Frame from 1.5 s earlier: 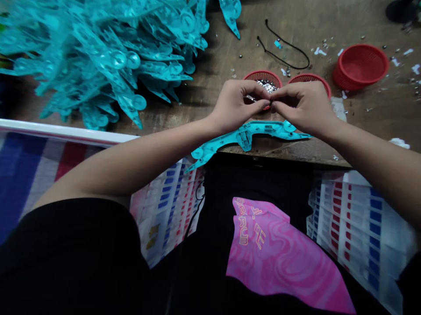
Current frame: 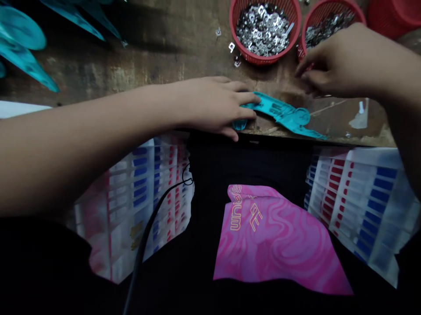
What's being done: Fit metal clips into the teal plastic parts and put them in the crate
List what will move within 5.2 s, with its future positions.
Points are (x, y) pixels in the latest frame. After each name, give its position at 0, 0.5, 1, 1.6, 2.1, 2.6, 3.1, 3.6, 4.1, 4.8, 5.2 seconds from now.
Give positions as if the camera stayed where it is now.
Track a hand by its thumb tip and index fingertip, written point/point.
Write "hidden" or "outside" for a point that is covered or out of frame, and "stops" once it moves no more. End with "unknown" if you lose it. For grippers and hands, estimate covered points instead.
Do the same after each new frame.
teal plastic bow-shaped part: (249, 105) (262, 106) (256, 103) (263, 106) (266, 109) (265, 108) (267, 108) (266, 107) (265, 106) (271, 102) (271, 83)
thin metal hand tool: hidden hidden (280, 95) (275, 99) (275, 105) (277, 101) (301, 59) (288, 71) (285, 73) (296, 62) (300, 65)
left hand: (245, 135)/(253, 121) (250, 137)/(267, 105) (256, 139)/(260, 107) (257, 138)/(266, 93) (249, 128)/(268, 97) (248, 123)/(267, 95) (245, 121)/(264, 98) (247, 125)/(265, 98) (246, 124)/(262, 93) (248, 123)/(267, 98) (242, 103)/(267, 78)
right hand: (293, 83)/(298, 86) (326, 97)/(347, 88) (283, 113)/(294, 108) (280, 107)/(293, 105) (285, 102)/(289, 99) (272, 104)/(284, 106) (295, 75)/(292, 72) (284, 87)/(278, 83) (285, 91)/(276, 86) (293, 81)/(285, 77) (273, 117)/(253, 70)

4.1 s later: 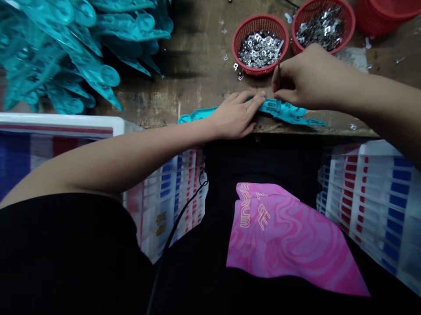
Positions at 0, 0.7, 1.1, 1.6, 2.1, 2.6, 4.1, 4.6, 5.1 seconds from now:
teal plastic bow-shaped part: (264, 107) (270, 104) (265, 92) outside outside outside stops
thin metal hand tool: (279, 77) (289, 67) (291, 69) (294, 71) stops
left hand: (251, 126)/(264, 97) (252, 124)/(269, 101) (245, 106)/(264, 84) (253, 102)/(268, 90) (262, 129)/(257, 124) (262, 109)/(264, 108) (250, 125)/(266, 114) (245, 129)/(262, 120) (247, 123)/(262, 105)
right hand: (280, 91)/(274, 89) (287, 83)/(282, 81) (273, 115)/(252, 79) outside outside outside (339, 39)/(330, 37) (338, 17)/(336, 28) (303, 38)/(326, 44)

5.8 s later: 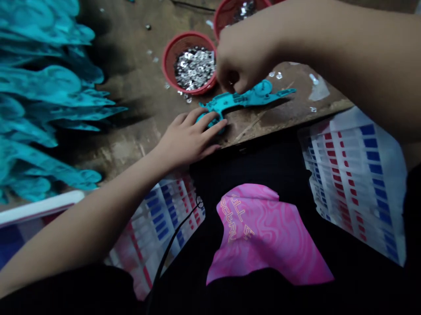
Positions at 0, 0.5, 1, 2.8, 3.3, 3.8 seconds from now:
teal plastic bow-shaped part: (216, 106) (212, 108) (209, 110) (207, 115) stops
left hand: (215, 144)/(227, 122) (221, 145)/(228, 132) (220, 146)/(232, 131) (197, 114)/(196, 93) (192, 105)/(200, 95) (194, 106)/(202, 95)
right hand: (235, 87)/(228, 89) (245, 81)/(236, 90) (241, 89)/(238, 92) (256, 43)/(243, 38) (250, 53)/(240, 51) (254, 52)/(248, 54)

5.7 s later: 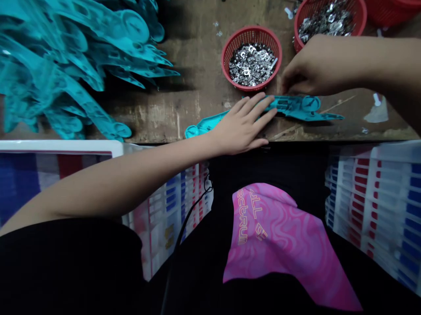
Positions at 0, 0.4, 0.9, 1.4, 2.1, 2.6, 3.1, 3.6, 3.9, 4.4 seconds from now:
teal plastic bow-shaped part: (263, 106) (263, 106) (264, 105) (263, 105) (265, 106) (267, 107) (263, 108) (265, 106) (251, 105) (258, 106)
thin metal hand tool: (306, 73) (306, 73) (306, 73) hidden hidden (302, 76) (294, 81) (274, 100) hidden hidden
left hand: (267, 141)/(275, 113) (260, 138)/(269, 120) (259, 139)/(270, 118) (262, 139)/(273, 108) (259, 138)/(271, 108) (258, 138)/(269, 108) (254, 134)/(263, 109) (254, 133)/(264, 98) (256, 126)/(261, 103) (257, 126)/(266, 99)
right hand: (292, 87)/(283, 95) (276, 100)/(272, 105) (288, 79)/(282, 86) (280, 101)/(278, 105) (281, 96)/(283, 98) (315, 74)/(312, 69) (304, 87)/(309, 81) (281, 107)/(278, 103) (279, 92)/(270, 98) unknown

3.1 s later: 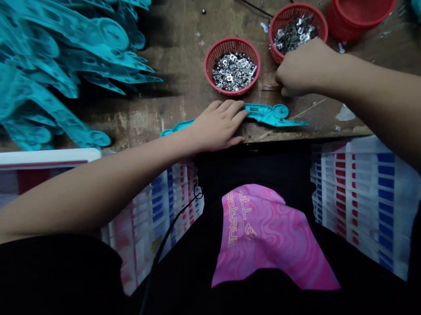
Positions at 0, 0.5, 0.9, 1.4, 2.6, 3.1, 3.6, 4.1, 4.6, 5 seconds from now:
teal plastic bow-shaped part: (247, 111) (249, 110) (235, 109) (241, 110) (250, 112) stops
thin metal hand tool: (275, 87) (258, 103) hidden hidden (264, 105) (264, 96) (262, 82) (269, 83) (262, 85) (267, 83)
left hand: (241, 136)/(248, 113) (241, 135)/(248, 102) (242, 128)/(246, 107) (243, 128)/(250, 103) (244, 129)/(258, 106) (244, 130)/(259, 99) (244, 129)/(259, 110) (243, 130)/(256, 111) (244, 131)/(259, 106) (244, 130)/(258, 105)
right hand: (284, 91)/(287, 86) (264, 110)/(262, 106) (261, 96)/(253, 102) unknown

